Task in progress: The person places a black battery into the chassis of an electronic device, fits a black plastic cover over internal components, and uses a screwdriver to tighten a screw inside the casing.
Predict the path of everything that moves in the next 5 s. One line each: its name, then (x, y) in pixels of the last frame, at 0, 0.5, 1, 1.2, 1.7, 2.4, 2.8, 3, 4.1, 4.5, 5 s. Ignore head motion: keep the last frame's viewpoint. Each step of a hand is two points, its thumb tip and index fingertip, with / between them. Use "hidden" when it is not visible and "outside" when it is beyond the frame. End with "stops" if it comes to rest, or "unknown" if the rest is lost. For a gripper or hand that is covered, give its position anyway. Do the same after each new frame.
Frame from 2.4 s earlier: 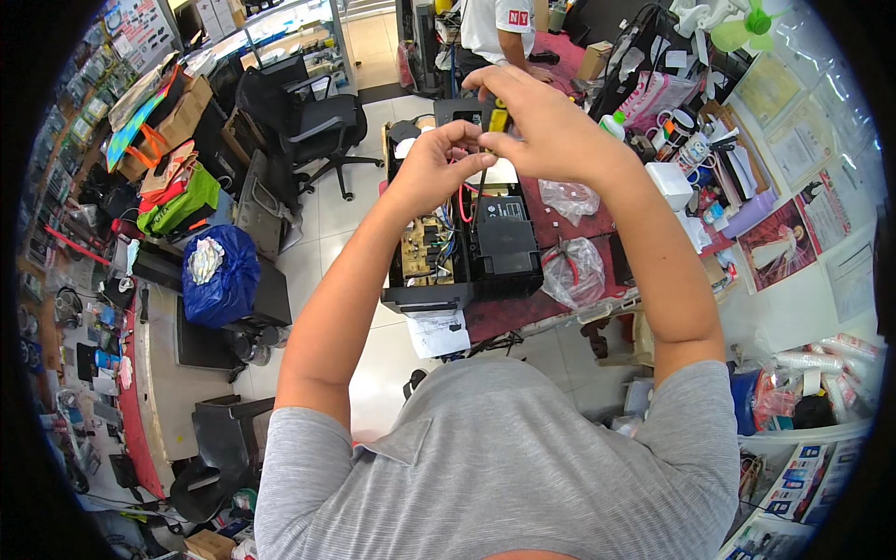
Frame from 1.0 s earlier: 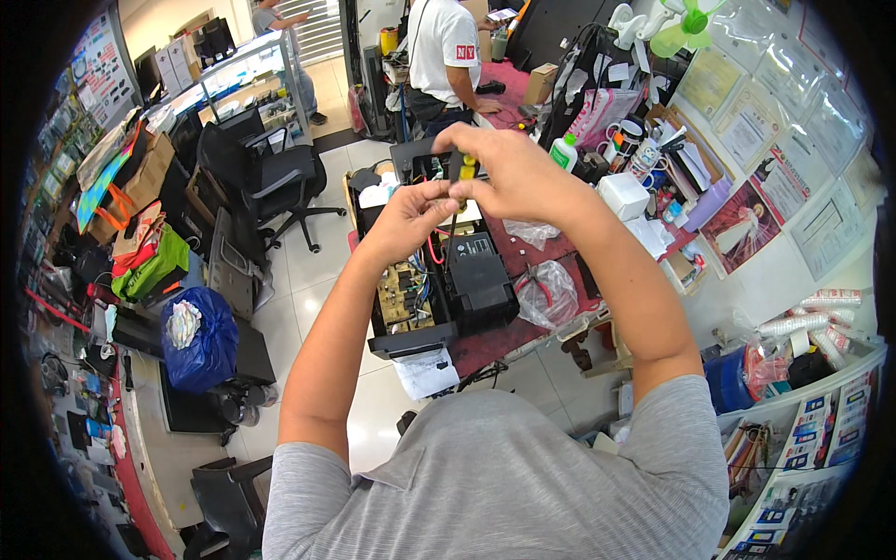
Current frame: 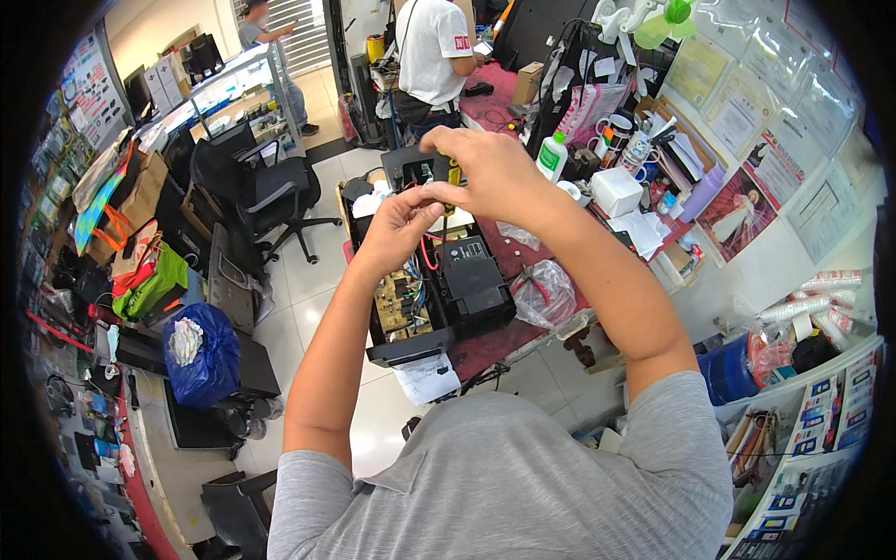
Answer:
yellow and black screwdriver: (451, 178) (441, 185) (443, 178) (441, 183) (438, 180) (433, 182) (439, 185) (437, 187) (445, 191) (449, 189) (458, 184)
left hand: (444, 209)/(448, 197) (444, 213)/(449, 199) (446, 212)/(450, 199) (443, 213)/(446, 199) (443, 212)/(447, 202) (441, 212)/(445, 200) (445, 221)/(446, 203) (456, 265)/(449, 231) (455, 307)/(457, 270) stops
right hand: (429, 191)/(427, 143) (428, 191)/(424, 148) (430, 189)/(426, 148) (425, 191)/(423, 148) (423, 193)/(427, 146) (416, 195)/(419, 147) (428, 198)/(417, 149) (432, 195)/(418, 150) (441, 202)/(434, 153) (441, 198)/(441, 147) (450, 190)/(450, 144)

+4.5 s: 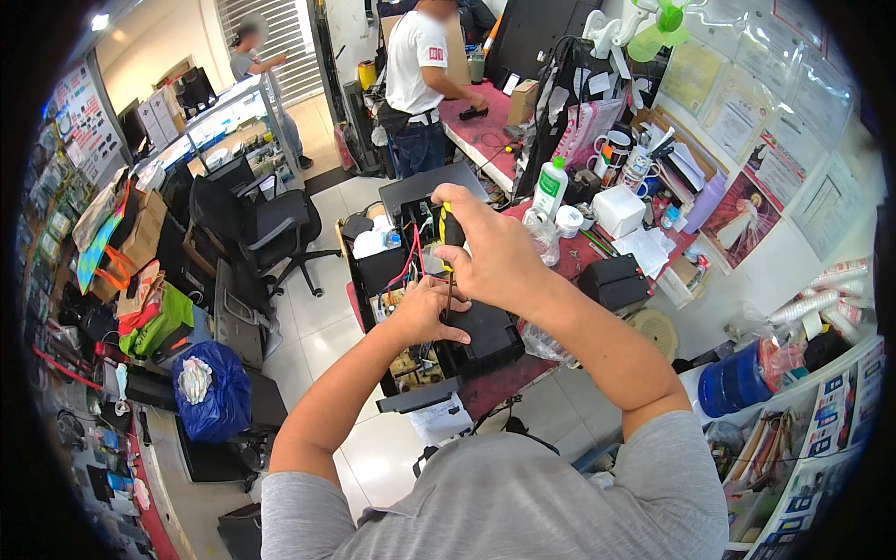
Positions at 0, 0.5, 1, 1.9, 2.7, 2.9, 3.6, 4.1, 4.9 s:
yellow and black screwdriver: (451, 239) (459, 233) (455, 238) (629, 204) (627, 208) (628, 205) (623, 196) (613, 194) (629, 190)
left hand: (465, 346)/(465, 307) (467, 346)/(467, 308) (462, 341)/(463, 303) (495, 380)/(475, 324) (531, 382)/(484, 337) (525, 386)/(483, 338) (523, 383)/(485, 340) (522, 381)/(485, 336) (567, 319)/(538, 276)
right hand: (443, 248)/(440, 196) (451, 239)/(449, 192) (447, 240)/(448, 189) (627, 197)/(635, 175) (629, 199)/(633, 176) (632, 194)/(636, 172) (628, 186)/(632, 164) (618, 183)/(621, 162) (638, 177)/(642, 154)

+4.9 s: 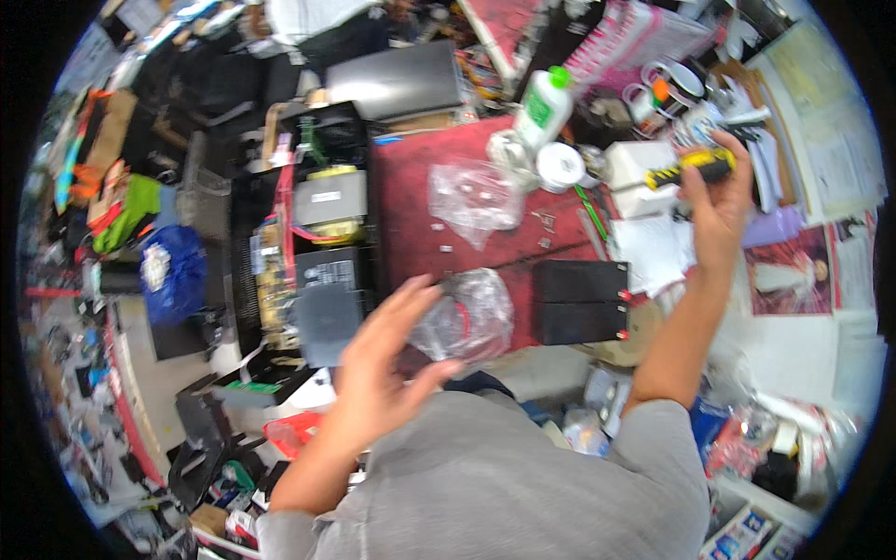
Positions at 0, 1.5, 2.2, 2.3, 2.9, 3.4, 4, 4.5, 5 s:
yellow and black screwdriver: (664, 178) (688, 234) (646, 166) (526, 181) (151, 325) (151, 319) (168, 340) (171, 338) (175, 355)
small metal screw: hidden (486, 273) (418, 305) (386, 304) (296, 310) (298, 306) (316, 334) (320, 333) (325, 338)
left hand: (449, 360)/(423, 283) (473, 273)/(477, 271) (415, 322)/(416, 308) (387, 321)/(388, 307) (295, 327)/(296, 314) (294, 322)/(301, 308) (310, 344)/(318, 333) (313, 344)/(322, 334) (317, 345)/(325, 335)
right hand: (689, 167)/(714, 132) (731, 228)/(756, 169) (773, 119)/outside unknown

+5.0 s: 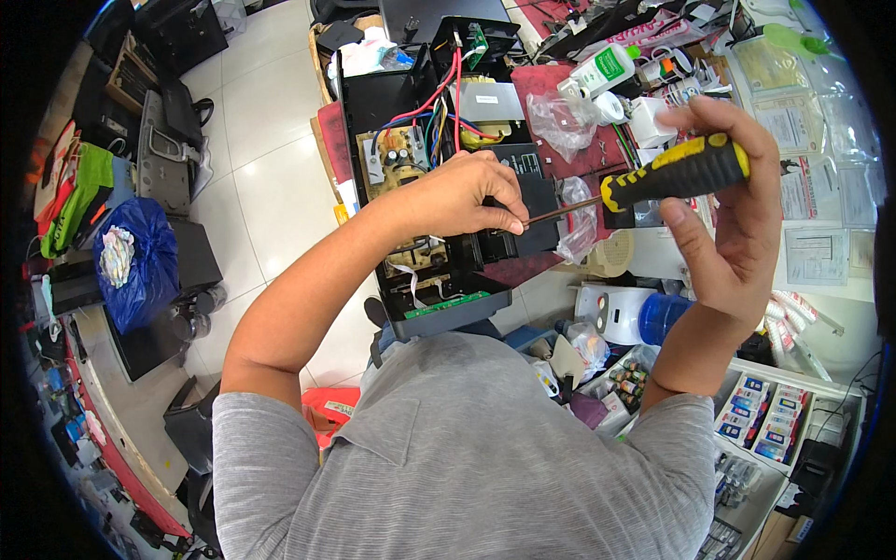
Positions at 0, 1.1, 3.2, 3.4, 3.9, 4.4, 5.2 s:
yellow and black screwdriver: (636, 186) (641, 188) (568, 143) (545, 120) (573, 142) (573, 153) (576, 140)
left hand: (516, 234)/(520, 222) (588, 235)/(604, 164) (528, 184)/(508, 136) (545, 170)/(517, 122) (545, 182)/(524, 143) (538, 176)/(508, 112) (553, 177)/(544, 147)
right hand: (648, 199)/(697, 101) (628, 183)/(664, 102) (610, 199)/(624, 118) (560, 149)/(550, 65) (615, 218)/(620, 120) (618, 218)/(631, 128) (588, 181)/(594, 104)

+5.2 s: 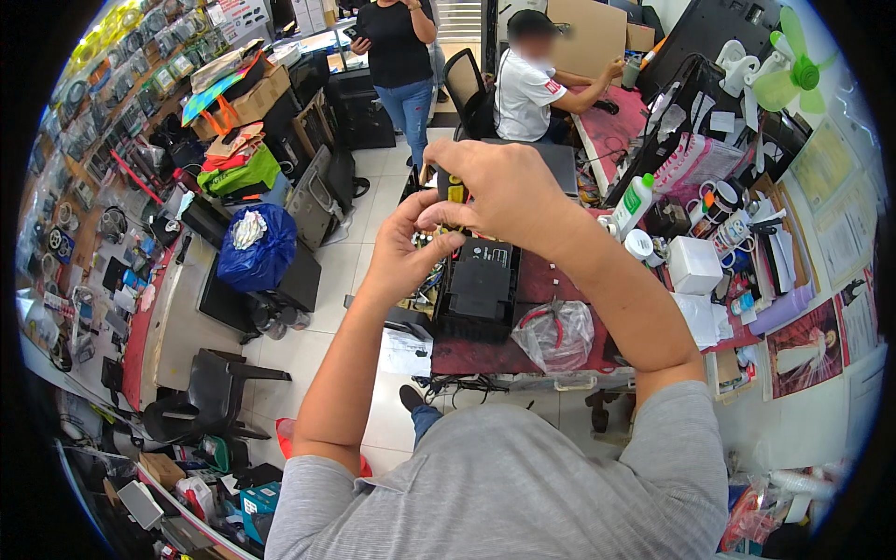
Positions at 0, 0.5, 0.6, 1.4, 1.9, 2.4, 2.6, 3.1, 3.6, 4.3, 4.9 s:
yellow and black screwdriver: (454, 196) (447, 205) (450, 195) (432, 204) (430, 205) (418, 198) (426, 204) (413, 201) (667, 218) (696, 275) (689, 263)
left hand: (454, 228)/(454, 210) (448, 231)/(449, 208) (451, 226)/(454, 208) (447, 237)/(451, 224) (439, 235)/(447, 218) (444, 251)/(441, 226) (435, 278)/(413, 238) (493, 353)/(478, 294) (496, 361)/(473, 296) (501, 347)/(490, 275) (501, 348)/(490, 277)
right hand: (440, 211)/(432, 162) (431, 227)/(425, 173) (445, 212)/(436, 161) (433, 210)/(407, 169) (443, 216)/(406, 171) (426, 206)/(404, 157) (423, 210)/(401, 164) (410, 218)/(399, 169) (690, 201)/(710, 163) (707, 267)/(725, 251) (701, 256)/(717, 239)

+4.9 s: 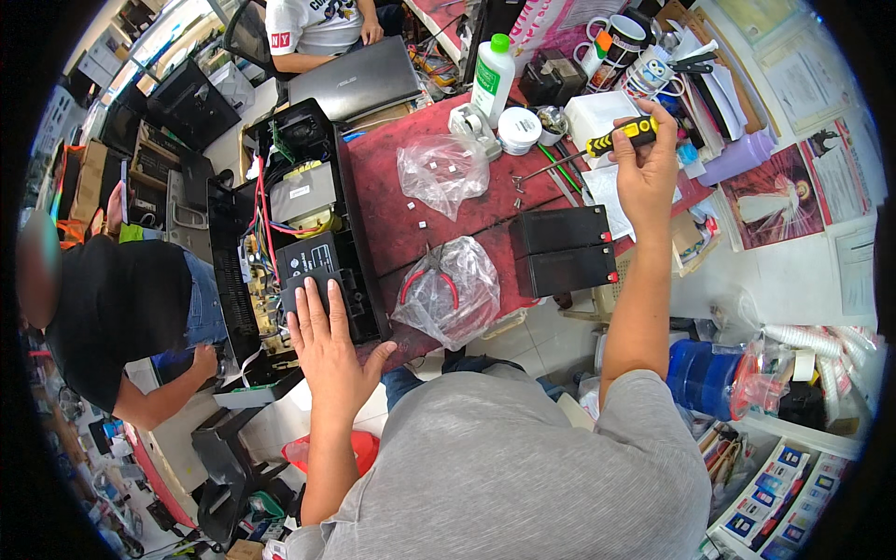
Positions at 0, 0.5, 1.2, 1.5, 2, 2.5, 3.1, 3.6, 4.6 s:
yellow and black screwdriver: (599, 146) (603, 141) (608, 147) (631, 148) (667, 182) (663, 216) (665, 235) (641, 216) (210, 231)
small metal screw: (517, 182) (517, 182) (510, 177) (495, 179) (458, 213) (447, 256) (456, 290) (467, 311) (351, 231)
left hand: (390, 344)/(328, 281) (390, 343)/(329, 279) (391, 346)/(328, 283) (394, 345)/(332, 279) (442, 230)/(450, 209) (436, 275)/(438, 270) (439, 310)/(440, 307) (451, 331)/(448, 324) (341, 257)/(339, 249)
right hand: (615, 132)/(635, 103) (622, 127)/(643, 100) (630, 133)/(652, 111) (666, 134)/(687, 112) (737, 179)/(754, 135) (732, 208)/(747, 159) (737, 233)/(750, 165) (714, 200)/(715, 120) (167, 207)/(123, 134)

